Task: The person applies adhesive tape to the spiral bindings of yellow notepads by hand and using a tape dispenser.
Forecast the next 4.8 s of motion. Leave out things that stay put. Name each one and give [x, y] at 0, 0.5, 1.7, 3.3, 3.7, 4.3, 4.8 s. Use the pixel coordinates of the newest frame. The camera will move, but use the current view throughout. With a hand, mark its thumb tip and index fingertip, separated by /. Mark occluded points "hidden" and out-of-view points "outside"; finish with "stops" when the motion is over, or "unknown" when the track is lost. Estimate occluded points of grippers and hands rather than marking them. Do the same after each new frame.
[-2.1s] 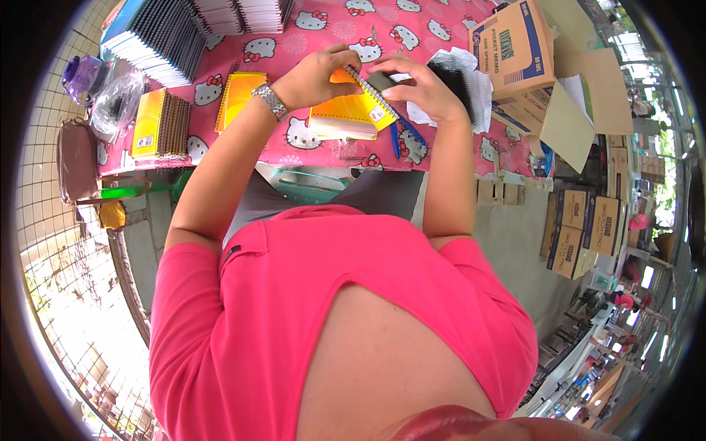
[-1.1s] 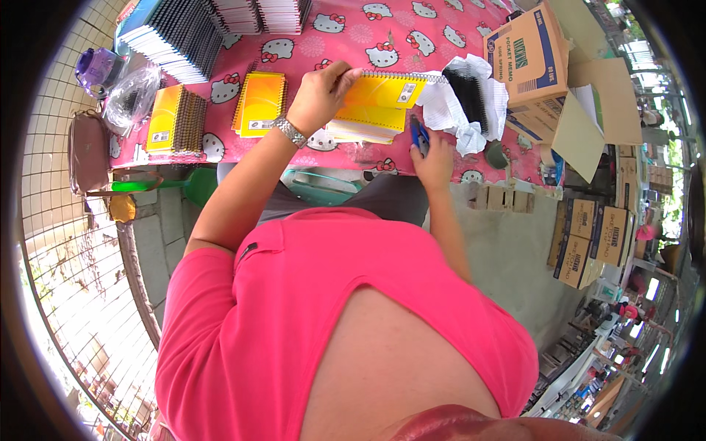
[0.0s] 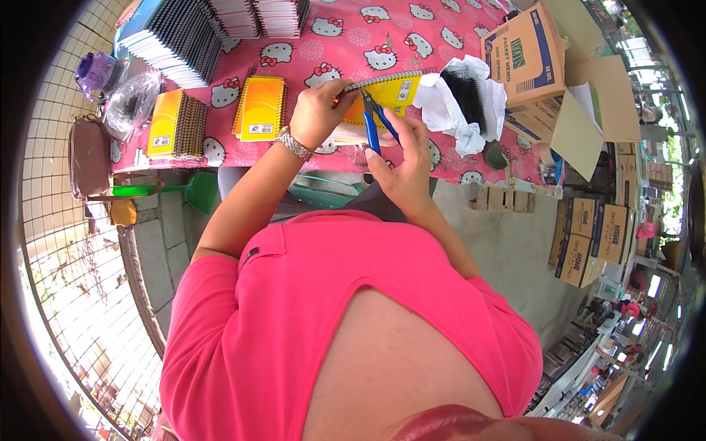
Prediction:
blue-handled cutting pliers: [374, 117] [367, 128] [416, 134] stops
dark gray-green rubber pad: [495, 155] [495, 155] [495, 155] hidden [507, 125] [428, 113] [391, 96]
yellow pocket notepad: [384, 95] [383, 98] [258, 104] stops
left hand: [354, 95]/[351, 83] [347, 97]/[351, 84] [370, 133]/[381, 124] [385, 125]/[387, 118] [380, 125]/[373, 102] [382, 122]/[380, 99] [362, 98]/[358, 79]
right hand: [369, 153]/[386, 113] [369, 153]/[373, 118] [474, 80]/[477, 77] [491, 119]/[505, 112] [492, 119]/[513, 113] [449, 123]/[413, 100] [397, 104]/[381, 90]

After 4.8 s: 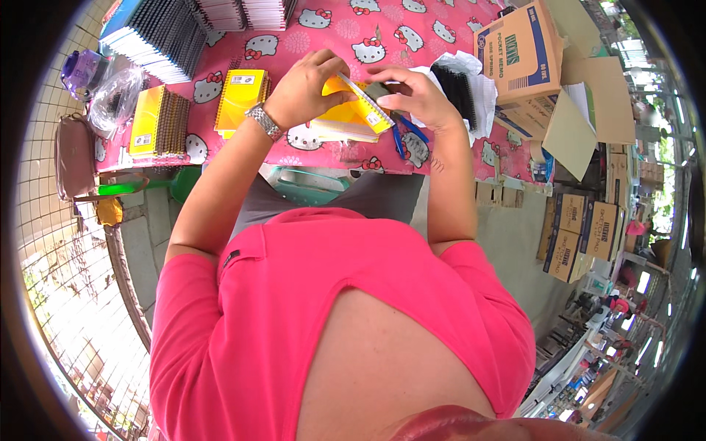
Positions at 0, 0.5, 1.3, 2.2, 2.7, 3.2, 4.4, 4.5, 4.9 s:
blue-handled cutting pliers: [404, 131] [404, 131] [404, 131] [352, 114] [369, 132] [405, 141] [433, 145] stops
dark gray-green rubber pad: [379, 93] [396, 91] [492, 151] stops
yellow pocket notepad: [359, 105] [360, 107] [372, 94] [377, 93] [346, 70] [250, 102] stops
yellow pocket notepad: [336, 117] [336, 117] [336, 117] [336, 117] [336, 117] [336, 117] [358, 91] [353, 76] [368, 101]
left hand: [349, 93]/[346, 74] [350, 96]/[351, 79] [343, 77]/[338, 71] [342, 86]/[340, 76] [305, 70]/[313, 54] [288, 66]/[289, 53] [349, 73]/[350, 70] [338, 58]/[338, 56] [334, 110]/[305, 87]
right hand: [385, 100]/[369, 85] [421, 96]/[383, 78] [481, 139]/[498, 140] [350, 148]/[369, 101] [373, 153]/[380, 117] [382, 146]/[402, 117] [379, 124]/[399, 94] [381, 122]/[410, 94] [375, 108]/[396, 93]

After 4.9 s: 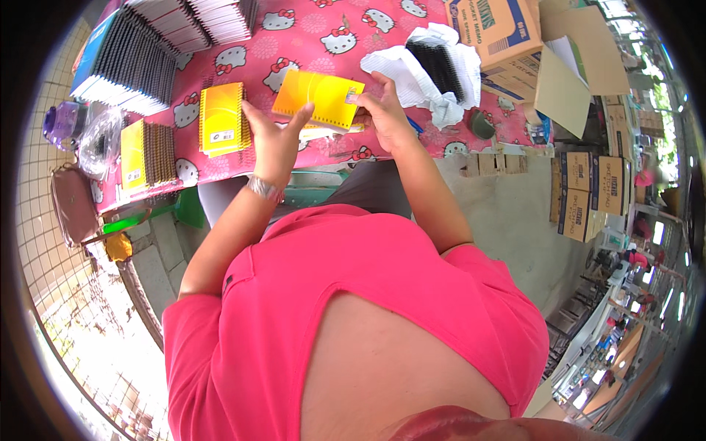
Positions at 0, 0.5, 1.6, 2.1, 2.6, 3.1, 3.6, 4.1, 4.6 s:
blue-handled cutting pliers: [414, 125] [414, 125] [414, 125] [414, 125] [414, 125] [414, 125] [414, 125] [414, 125] [385, 123]
dark gray-green rubber pad: [480, 125] [480, 125] [480, 125] [480, 125] [482, 97] [377, 96] [366, 85] [341, 80] hidden
yellow pocket notepad: [319, 98] [330, 101] [321, 99] [328, 100] [318, 98] [332, 104] [329, 107] [324, 107] [323, 93]
left hand: [310, 109]/[277, 92] [326, 121]/[336, 112] [344, 105]/[345, 95] [353, 120]/[354, 105] [336, 120]/[329, 103] [339, 117]/[336, 95] [319, 100]/[319, 84] [319, 97]/[316, 80] [302, 88]/[293, 84]
right hand: [351, 98]/[372, 78] [434, 68]/[442, 68] [375, 121]/[371, 110] [381, 107]/[383, 86] [466, 97]/[482, 86] [388, 111]/[359, 85] [378, 98]/[342, 80] [359, 89]/[338, 79] [386, 125]/[396, 104]

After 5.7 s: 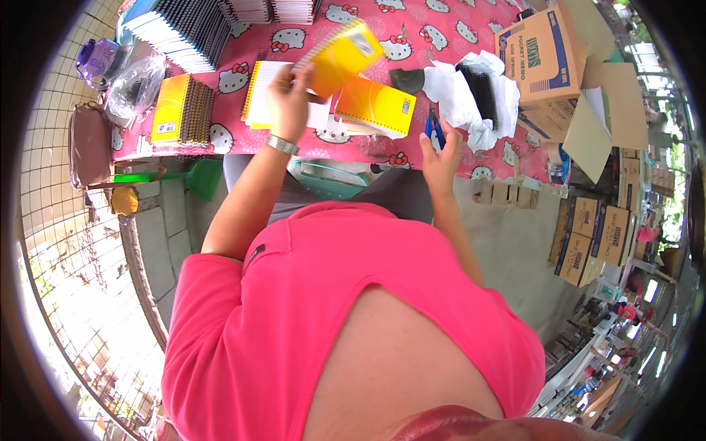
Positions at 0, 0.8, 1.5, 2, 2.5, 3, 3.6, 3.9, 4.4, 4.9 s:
dark gray-green rubber pad: [407, 80] [407, 80] [407, 80] [407, 80] [407, 80] [407, 80] [406, 72] [400, 100] [397, 86] [400, 73]
yellow pocket notepad: [340, 58] [217, 66] [282, 90] stops
yellow pocket notepad: [375, 106] [375, 106] [375, 106] [380, 102] [363, 98] [360, 98] [349, 97] [367, 103] [378, 102] [376, 99]
left hand: [309, 66]/[313, 73] [195, 91]/[204, 87] [341, 122]/[348, 105] [368, 97]/[380, 90] [376, 108]/[374, 96] [392, 118]/[396, 103] [365, 111]/[358, 92] [377, 112]/[370, 91] [377, 104]/[373, 83] [358, 87]/[356, 72]
right hand: [423, 136]/[443, 120] [267, 169]/[275, 138] [459, 88]/[470, 81] [487, 75]/[487, 68] [410, 113]/[406, 104] [415, 115]/[416, 96] [408, 88]/[390, 74] [416, 104]/[399, 94] [409, 97]/[391, 81] [416, 70]/[390, 64]

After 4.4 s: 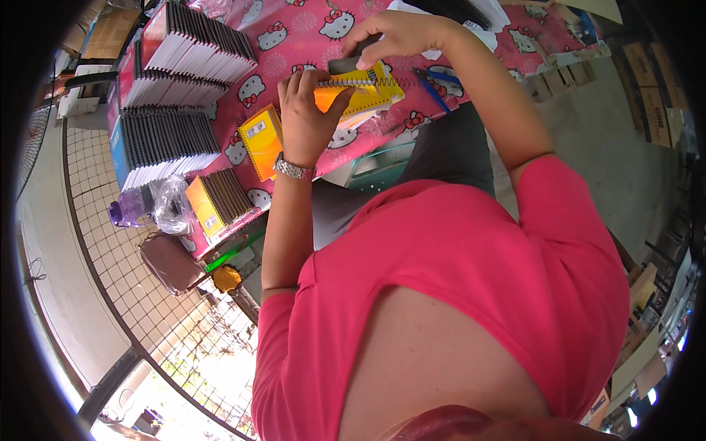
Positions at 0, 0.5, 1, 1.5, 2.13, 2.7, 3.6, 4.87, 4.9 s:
blue-handled cutting pliers: [435, 84] [435, 84] [431, 95] [358, 105] [332, 123] [414, 73] [429, 79] stops
dark gray-green rubber pad: [347, 65] [330, 58] [375, 42] stops
yellow pocket notepad: [342, 92] [342, 88] [332, 79] [335, 83] [339, 79] [258, 148] [257, 134] stops
yellow pocket notepad: [370, 95] [370, 95] [370, 95] [370, 95] [370, 95] [370, 95] [355, 83] [333, 83] [331, 84]
left hand: [348, 91]/[328, 78] [322, 88]/[311, 77] [301, 96]/[295, 91] [304, 90]/[302, 87] [307, 105]/[306, 95] [249, 116]/[243, 107] [342, 104]/[349, 94] [363, 91]/[358, 75] [363, 92]/[357, 76]
right hand: [363, 67]/[343, 63] [340, 44]/[319, 55] [399, 59]/[401, 42] [375, 123]/[368, 82] [342, 138]/[331, 111] [410, 70]/[413, 53] outside [377, 75]/[366, 60] [375, 74]/[364, 60]

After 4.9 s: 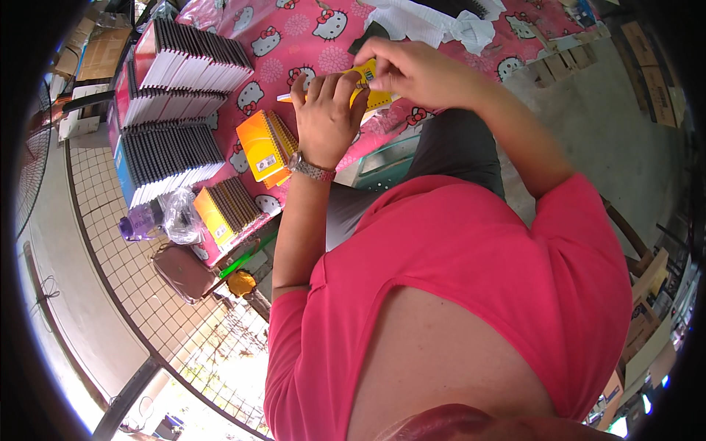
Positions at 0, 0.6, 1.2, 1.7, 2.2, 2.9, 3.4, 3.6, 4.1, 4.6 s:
blue-handled cutting pliers: [429, 74] [429, 74] [429, 74] [429, 74] [429, 74] [356, 108] [341, 136] [373, 101] [433, 75] [433, 75]
dark gray-green rubber pad: [370, 36] [355, 68] [367, 42] [342, 63] [357, 36] [376, 39] stops
yellow pocket notepad: [322, 94] [323, 92] [337, 87] [343, 85] [344, 80] [334, 78] [335, 74] [299, 88] [256, 145] [257, 150]
yellow pocket notepad: [372, 88] [372, 88] [372, 88] [372, 88] [372, 88] [372, 88] [372, 88] [372, 88] [372, 88] [346, 87]
left hand: [362, 92]/[354, 76] [351, 95]/[334, 78] [330, 87]/[315, 78] [337, 85]/[322, 74] [330, 81]/[316, 74] [313, 96]/[308, 88] [312, 106]/[306, 97] [276, 119]/[276, 113] [266, 150]/[252, 141] [366, 114]/[370, 97]
right hand: [373, 73]/[361, 59] [371, 66]/[342, 62] [382, 34]/[336, 42] [355, 74]/[337, 61] [357, 51]/[349, 36] [372, 125]/[363, 88] [354, 136]/[338, 117] [375, 112]/[362, 87] [435, 1]/outside outside

